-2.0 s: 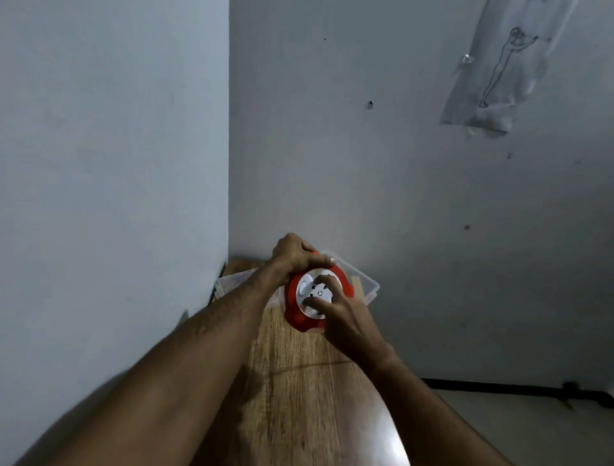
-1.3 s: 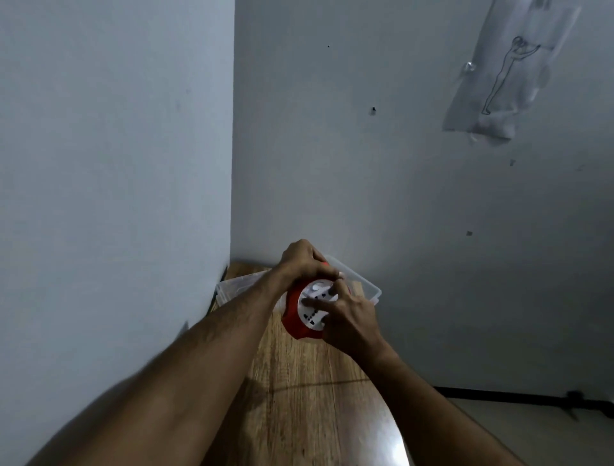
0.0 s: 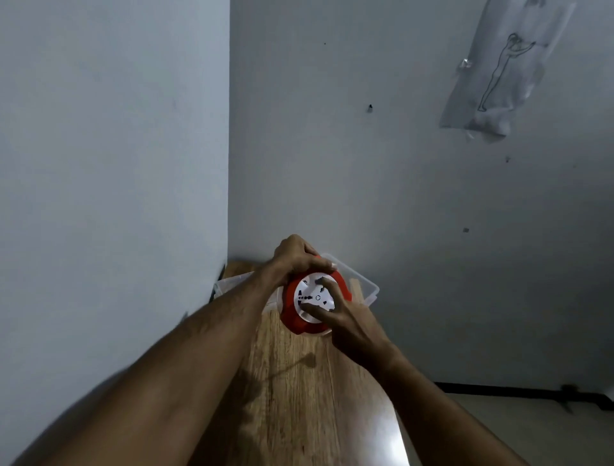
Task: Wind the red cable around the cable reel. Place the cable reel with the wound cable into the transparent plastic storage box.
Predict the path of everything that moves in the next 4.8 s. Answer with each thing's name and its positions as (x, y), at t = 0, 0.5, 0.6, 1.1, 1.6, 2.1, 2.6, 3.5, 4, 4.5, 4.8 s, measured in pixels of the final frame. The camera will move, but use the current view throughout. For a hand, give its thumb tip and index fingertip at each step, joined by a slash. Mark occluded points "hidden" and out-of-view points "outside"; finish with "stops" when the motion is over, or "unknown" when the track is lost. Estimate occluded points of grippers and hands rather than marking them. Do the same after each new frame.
red and white cable reel: (316, 299) (312, 312) (312, 311) (313, 305) (316, 296) (312, 305) (272, 346) (232, 430) stops
transparent plastic storage box: (351, 285) (351, 285) (351, 285) (351, 285) (351, 285) (351, 285) (351, 285) (351, 285) (351, 285) (351, 285) (338, 283)
left hand: (335, 268)/(320, 265) (338, 283)/(326, 280) (338, 281)/(325, 279) (334, 270)/(319, 269) (322, 259)/(310, 263) (311, 270)/(298, 276) (253, 318)/(250, 319) (191, 404)/(193, 404) (211, 360)/(203, 348) (287, 278)/(279, 270) (309, 260)/(301, 258)
right hand: (330, 324)/(307, 298) (323, 332)/(299, 309) (323, 331)/(303, 309) (306, 334)/(309, 298) (337, 301)/(339, 290) (334, 303)/(337, 286) (290, 343)/(286, 323) (240, 418)/(229, 405) (266, 382)/(279, 366) (339, 308)/(342, 302) (362, 295)/(369, 291)

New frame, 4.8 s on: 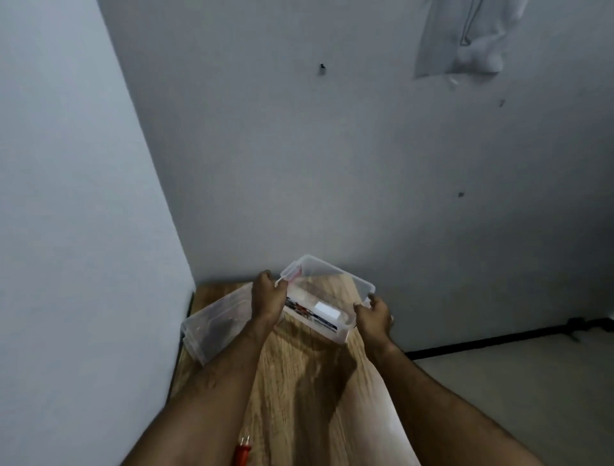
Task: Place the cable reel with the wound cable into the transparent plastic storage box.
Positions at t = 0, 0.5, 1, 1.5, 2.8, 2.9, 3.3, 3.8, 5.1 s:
red and white cable reel: (242, 457) (242, 457) (242, 457) (242, 457) (242, 457) (242, 457) (242, 457) outside (337, 380)
transparent plastic storage box: (325, 299) (324, 299) (329, 310) (337, 378) (346, 410) stops
left hand: (285, 278)/(276, 275) (297, 265)/(294, 275) (286, 282)/(289, 291) (289, 358)/(288, 365) (212, 411)/(215, 428) (195, 426)/(197, 434) outside outside (327, 389)/(308, 355)
right hand: (356, 307)/(363, 297) (355, 304)/(362, 295) (364, 300)/(364, 293) (383, 357)/(378, 346) (330, 365)/(336, 336) (305, 376)/(309, 344) outside/(234, 426) outside (353, 412)/(376, 381)

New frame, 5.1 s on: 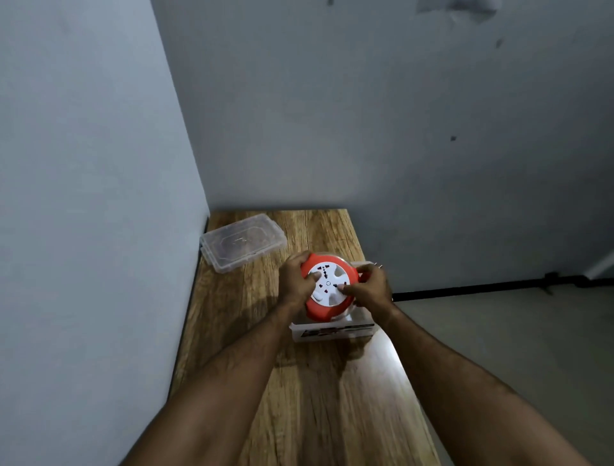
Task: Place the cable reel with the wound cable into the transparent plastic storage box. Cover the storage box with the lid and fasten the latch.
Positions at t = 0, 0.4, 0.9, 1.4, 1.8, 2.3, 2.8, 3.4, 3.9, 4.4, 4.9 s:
red and white cable reel: (328, 285) (330, 297) (330, 299) (317, 293) stops
transparent plastic lid: (243, 242) (243, 242) (243, 242) (243, 242) (243, 242) (243, 242) (242, 239) (246, 242) (262, 221) (299, 232) (322, 278)
left hand: (319, 274)/(305, 251) (319, 286)/(313, 264) (313, 281)/(316, 265) (298, 274)/(291, 263) (288, 271)/(286, 284) (239, 248)/(236, 257) (214, 237)/(201, 247) (224, 233)/(199, 241) (233, 207)/(213, 214) (262, 215)/(251, 221) (286, 262)/(271, 267)
right hand: (337, 289)/(358, 273) (337, 302)/(354, 288) (341, 300)/(354, 281) (372, 279)/(382, 271) (369, 276)/(373, 272) (342, 237)/(357, 230) (277, 214)/(288, 205) (269, 223)/(276, 219) (290, 204)/(296, 201) (337, 225)/(344, 215) (364, 271)/(371, 257)

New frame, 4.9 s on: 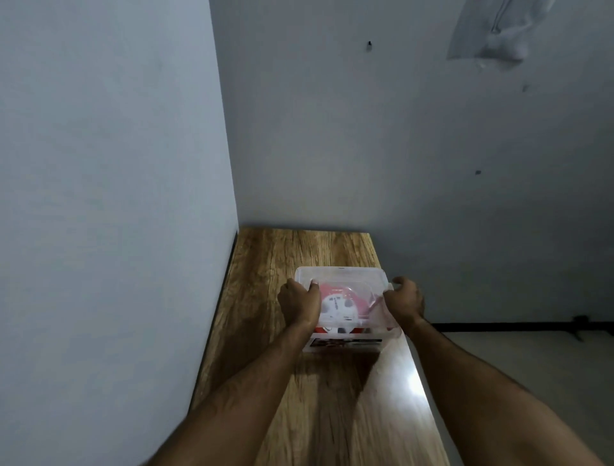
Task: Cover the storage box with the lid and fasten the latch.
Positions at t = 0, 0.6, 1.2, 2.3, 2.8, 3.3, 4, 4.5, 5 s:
red and white cable reel: (340, 308) (340, 308) (340, 308) (340, 308) (340, 308) (340, 308) (340, 308) (337, 309) (335, 277)
transparent plastic storage box: (346, 320) (346, 320) (346, 320) (346, 320) (346, 320) (346, 320) (346, 320) (343, 314) (341, 283)
transparent plastic lid: (345, 298) (345, 306) (344, 308) (346, 308) (343, 307) (343, 307) (344, 306) (344, 305) (341, 274)
left hand: (314, 279)/(298, 282) (315, 308)/(307, 300) (346, 307)/(330, 275) (345, 310)/(327, 280) (342, 308)/(326, 279) (312, 295)/(308, 306) (306, 291)/(299, 291) (312, 292)/(302, 303) (310, 266)/(303, 270)
right hand: (388, 294)/(396, 280) (390, 302)/(394, 291) (388, 304)/(392, 296) (395, 304)/(395, 308) (351, 303)/(360, 281) (351, 301)/(360, 281) (350, 301)/(359, 281) (365, 299)/(375, 297) (363, 270)/(369, 274)

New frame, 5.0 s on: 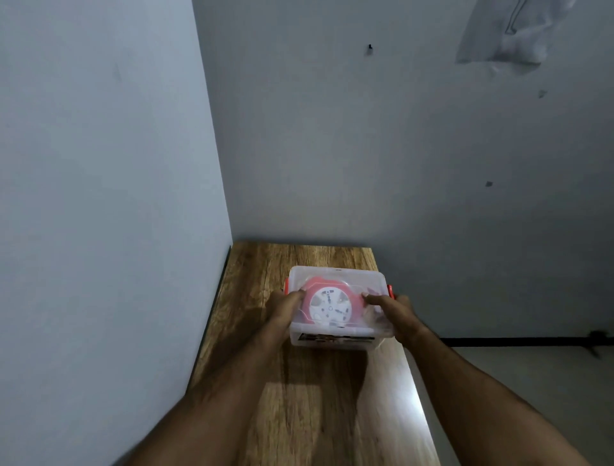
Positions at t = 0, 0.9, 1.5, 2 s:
red and white cable reel: (332, 304) (310, 251) (307, 246) (307, 246)
transparent plastic storage box: (339, 309) (314, 259) (312, 253) (311, 251)
transparent plastic lid: (339, 300) (314, 251) (312, 246) (311, 244)
left hand: (305, 292)/(297, 295) (290, 248)/(288, 252) (308, 273)/(304, 245) (301, 262)/(302, 237)
right hand: (363, 297)/(370, 299) (335, 246)/(341, 248) (313, 273)/(321, 240) (319, 270)/(320, 241)

